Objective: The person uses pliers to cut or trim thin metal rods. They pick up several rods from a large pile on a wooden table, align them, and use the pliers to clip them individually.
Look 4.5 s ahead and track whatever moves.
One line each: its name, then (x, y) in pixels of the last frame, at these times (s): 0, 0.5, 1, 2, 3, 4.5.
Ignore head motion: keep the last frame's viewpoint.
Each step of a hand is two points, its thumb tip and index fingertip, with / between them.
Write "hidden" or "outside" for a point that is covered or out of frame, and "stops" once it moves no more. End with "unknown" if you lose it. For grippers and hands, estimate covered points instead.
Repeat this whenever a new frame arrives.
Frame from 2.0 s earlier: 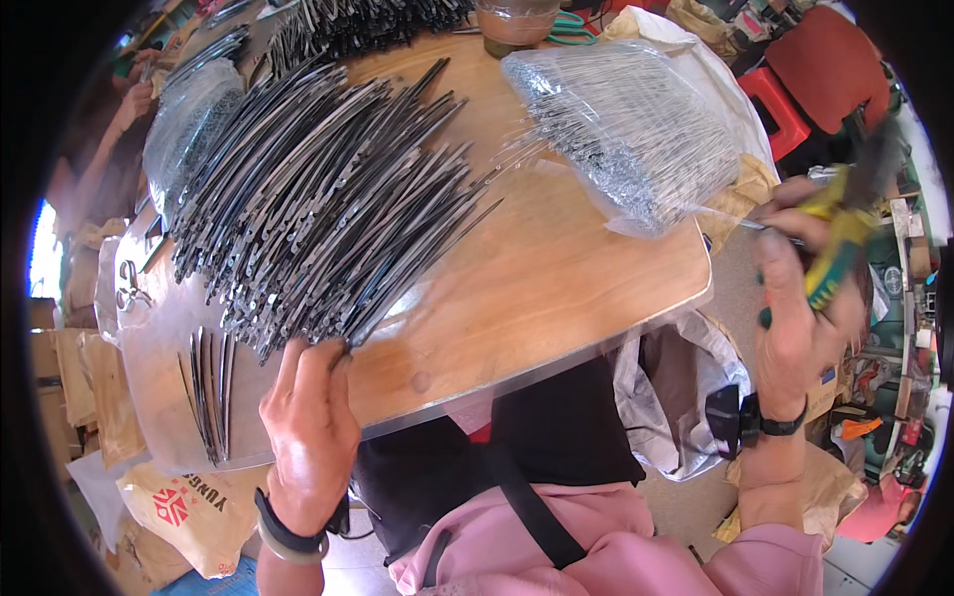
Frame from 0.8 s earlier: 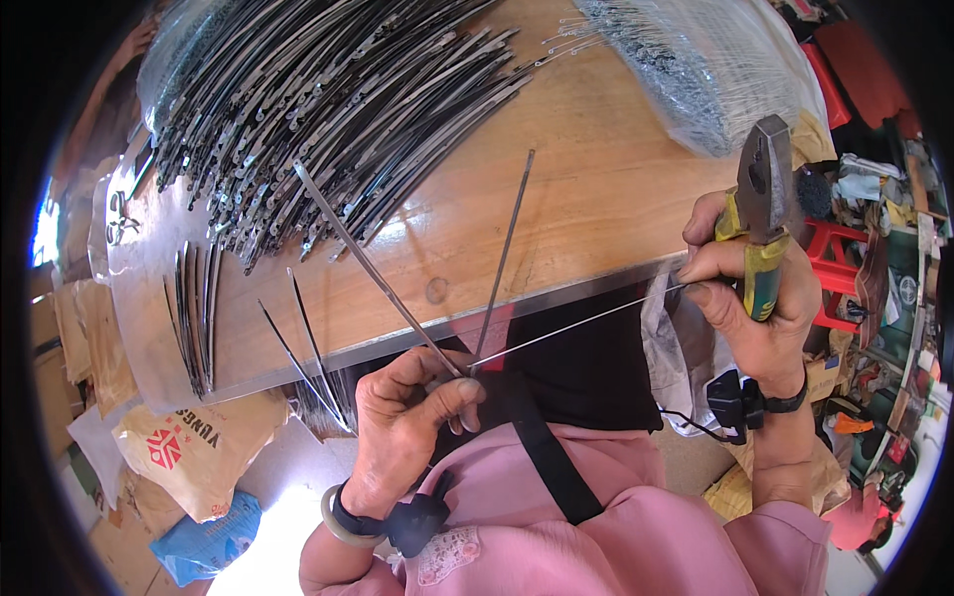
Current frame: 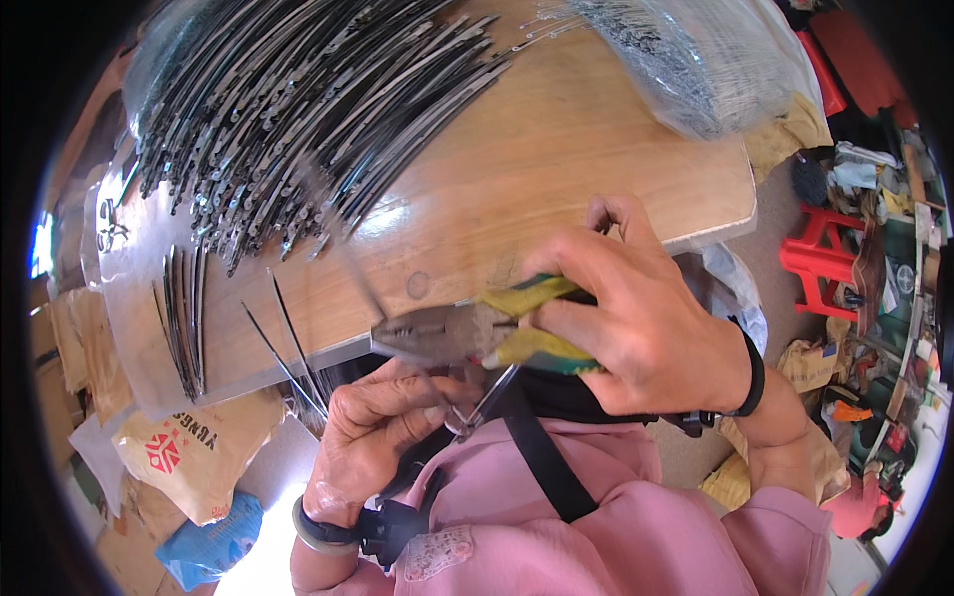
yellow and green pliers: (492, 328) (578, 325) (540, 372) (561, 280) (579, 134) (517, 3)
hinged metal rib: (373, 298) (448, 330) (574, 398) hidden hidden hidden
hinged metal rib: (298, 346) (298, 346) (298, 346) (288, 336) (512, 284) hidden
thin silver wire: (495, 387) (479, 311) (507, 288) hidden hidden hidden
left hand: (449, 413)/(466, 374) (449, 389)/(465, 398) (465, 384)/(457, 378) (313, 417)/(285, 394) (488, 368)/(514, 353) (356, 286)/(348, 244)
right hand: (580, 350)/(557, 323) (579, 365)/(591, 337) (568, 422)/(556, 376) (542, 343)/(554, 310) (539, 252)/(516, 216) (594, 48)/(596, 17)

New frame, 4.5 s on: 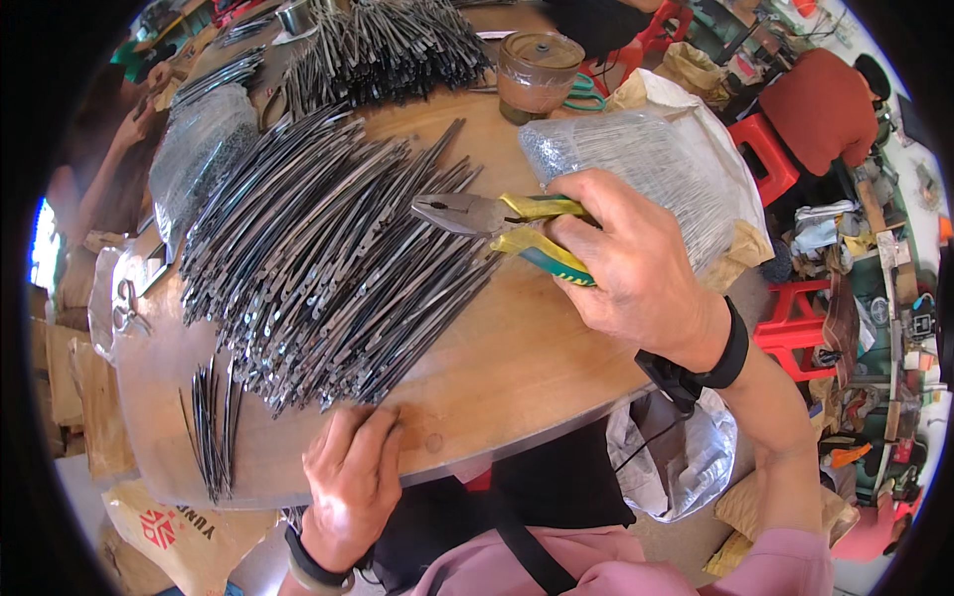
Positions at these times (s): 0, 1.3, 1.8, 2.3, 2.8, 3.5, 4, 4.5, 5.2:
yellow and green pliers: (507, 225) (731, 329) (699, 364) (712, 356) (543, 437) (499, 497) (558, 474) (484, 485) (482, 224)
hinged metal rib: hidden hidden (447, 431) (412, 397) (478, 387) (465, 433) (555, 551) (465, 550) (285, 444)
thin silver wire: hidden (709, 307) (576, 476) (569, 460) (517, 478) (480, 549) (504, 438) (430, 433) hidden
left hand: (390, 440)/(384, 412) (350, 407)/(342, 395) (482, 536)/(485, 477) (483, 502)/(478, 476) (495, 510)/(495, 501) (492, 514)/(495, 491) (477, 501)/(484, 494) (424, 489)/(427, 487) (344, 442)/(335, 407)
right hand: (564, 262)/(565, 238) (742, 359)/(727, 362) (676, 426)/(664, 410) (668, 422)/(664, 400) (594, 454)/(575, 431) (558, 495)/(544, 483) (558, 519)/(561, 482) (529, 511)/(531, 484) (547, 259)/(538, 237)

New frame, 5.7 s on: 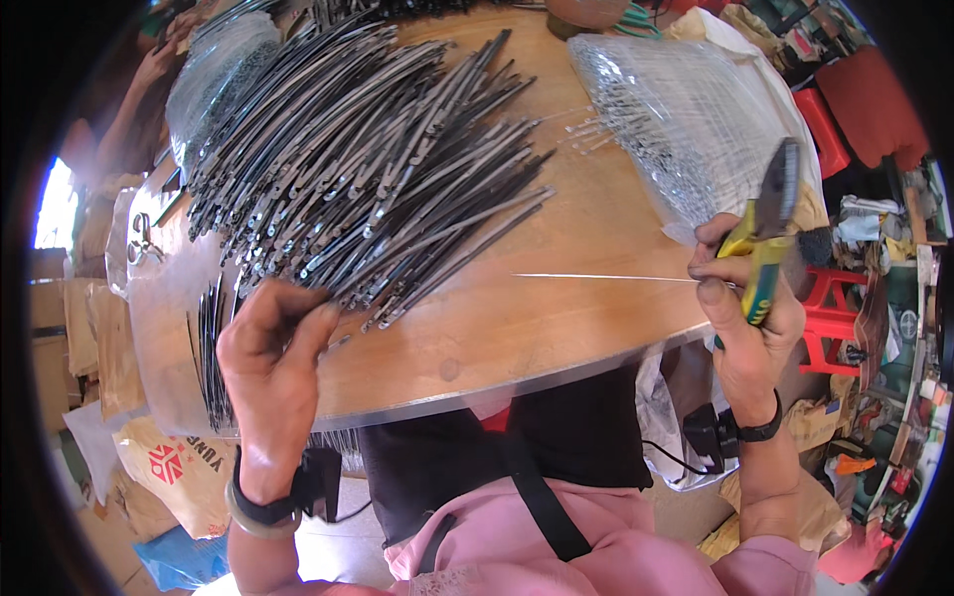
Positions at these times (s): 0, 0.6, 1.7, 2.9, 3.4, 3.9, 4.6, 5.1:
yellow and green pliers: (763, 243) (798, 290) (580, 351) (573, 397) (451, 398) (568, 158) (798, 154) (823, 277)
hinged metal rib: (365, 238) (389, 338) (430, 311) (562, 431) (375, 402) (318, 389) stops
thin silver wire: (608, 277) (607, 397) (526, 406) (518, 331) (389, 312) hidden hidden hidden
left hand: (325, 318)/(320, 313) (482, 457)/(497, 410) (474, 442)/(481, 436) (473, 411)/(479, 410) (392, 430)/(392, 420) (293, 391)/(275, 364) (256, 324)/(260, 304) (396, 435)/(418, 374)
right hand: (695, 289)/(700, 269) (748, 362)/(739, 337) (598, 391)/(605, 360) (578, 458)/(568, 407) (507, 444)/(512, 406) (625, 187)/(620, 162) (768, 179)/(787, 162) (783, 334)/(773, 306)

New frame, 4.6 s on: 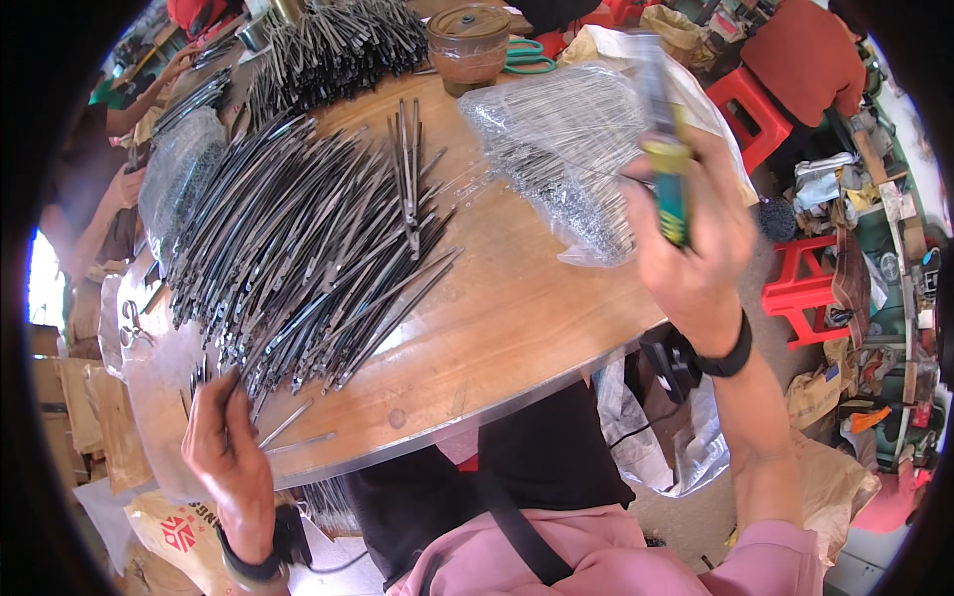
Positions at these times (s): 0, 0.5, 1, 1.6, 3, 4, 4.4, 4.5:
yellow and green pliers: (665, 149) (710, 264) (616, 322) (522, 367) (494, 444) (397, 184) (736, 194) (757, 198)
hinged metal rib: hidden (308, 327) (371, 356) (418, 361) (540, 485) (302, 425) (295, 425) (293, 425)
thin silver wire: hidden (649, 338) (481, 426) (479, 428) (449, 375) hidden hidden hidden
left hand: (237, 395)/(239, 379) (349, 472)/(365, 423) (441, 472)/(439, 457) (449, 480)/(443, 476) (418, 450)/(410, 448) (303, 404)/(291, 376) (349, 277)/(346, 261) (332, 272)/(330, 261)
right hand: (640, 185)/(653, 162) (677, 333)/(667, 308) (566, 384)/(566, 362) (524, 408)/(523, 372) (521, 476)/(497, 440) (470, 203)/(453, 185) (662, 192)/(660, 169) (680, 196)/(678, 175)

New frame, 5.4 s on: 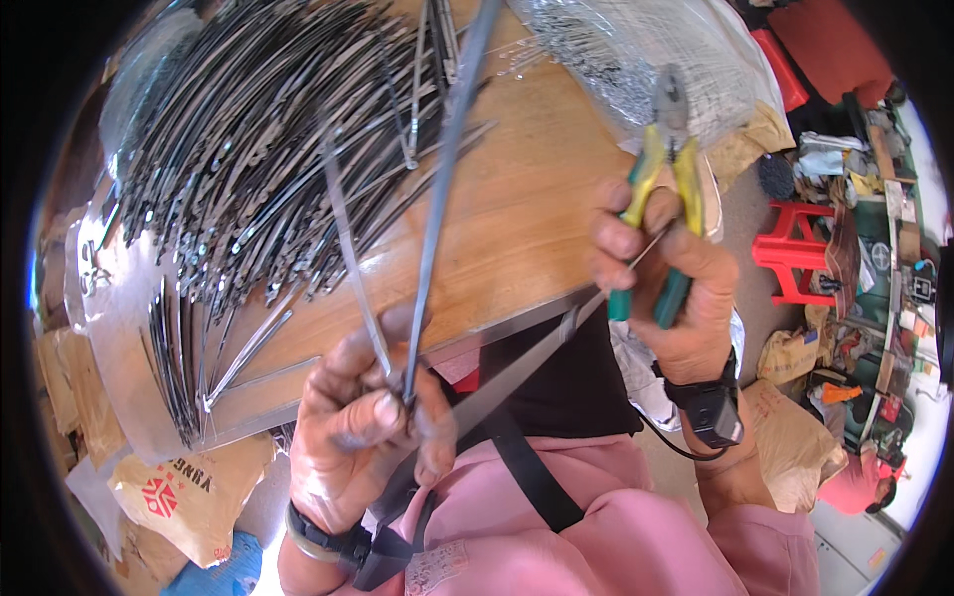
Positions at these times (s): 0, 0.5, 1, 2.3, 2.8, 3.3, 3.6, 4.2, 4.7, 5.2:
yellow and green pliers: (666, 171) (700, 171) (526, 270) (570, 326) (524, 357) (488, 131) (471, 82) (841, 173) (747, 155) (796, 166)
hinged metal rib: (441, 201) (320, 279) (404, 263) (545, 337) (563, 371) (301, 384) (286, 331) hidden hidden (270, 327)
thin silver wire: (552, 343) (538, 347) (501, 340) (478, 268) (470, 271) hidden hidden hidden hidden hidden
thin silver wire: hidden hidden hidden hidden hidden hidden hidden (724, 121) (693, 217) (561, 333)
left hand: (385, 402)/(414, 306) (423, 380)/(426, 356) (462, 396)/(463, 393) (444, 362)/(449, 362) (427, 368)/(425, 361) (233, 383)/(234, 386) (266, 365)/(225, 323) (385, 143)/(371, 131) (247, 206)/(250, 209) (410, 401)/(422, 368)
right hand: (694, 234)/(671, 211) (693, 250)/(667, 220) (567, 311)/(564, 274) (573, 372)/(559, 330) (551, 405)/(540, 360) (532, 192)/(506, 154) (545, 96)/(542, 76) (760, 170)/(778, 149) (722, 217)/(702, 203) (727, 277)/(713, 233)

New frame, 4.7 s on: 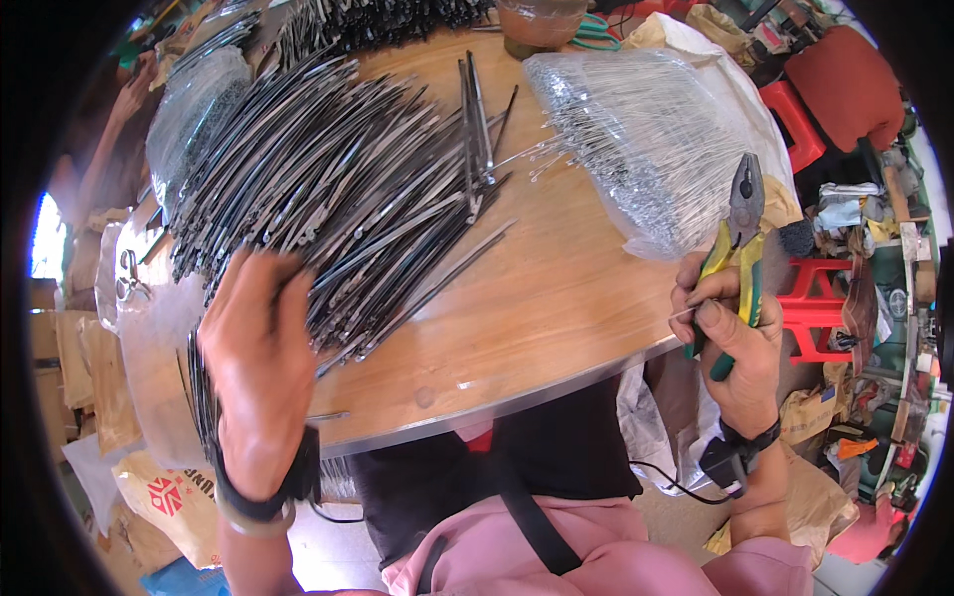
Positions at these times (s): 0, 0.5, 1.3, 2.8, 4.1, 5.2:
yellow and green pliers: (736, 250) (767, 280) (481, 366) (558, 420) (471, 357) (543, 243)
hinged metal rib: hidden (353, 340) (438, 311) (565, 443) (290, 386) hidden
thin silver wire: (681, 313) (552, 420) (483, 419) (494, 349) hidden hidden
small bundle of metal ribs: (198, 395) (198, 395) (198, 395) (198, 395) (198, 395) (197, 375)
left hand: (286, 283)/(288, 285) (421, 465)/(434, 437) (450, 460)/(455, 438) (459, 431)/(453, 421) (258, 437)/(245, 414) (204, 423)/(187, 397)
right hand: (708, 314)/(692, 298) (694, 382)/(689, 339) (569, 397)/(544, 367) (567, 469)/(560, 426) (487, 394)/(482, 360) (514, 322)/(522, 296)

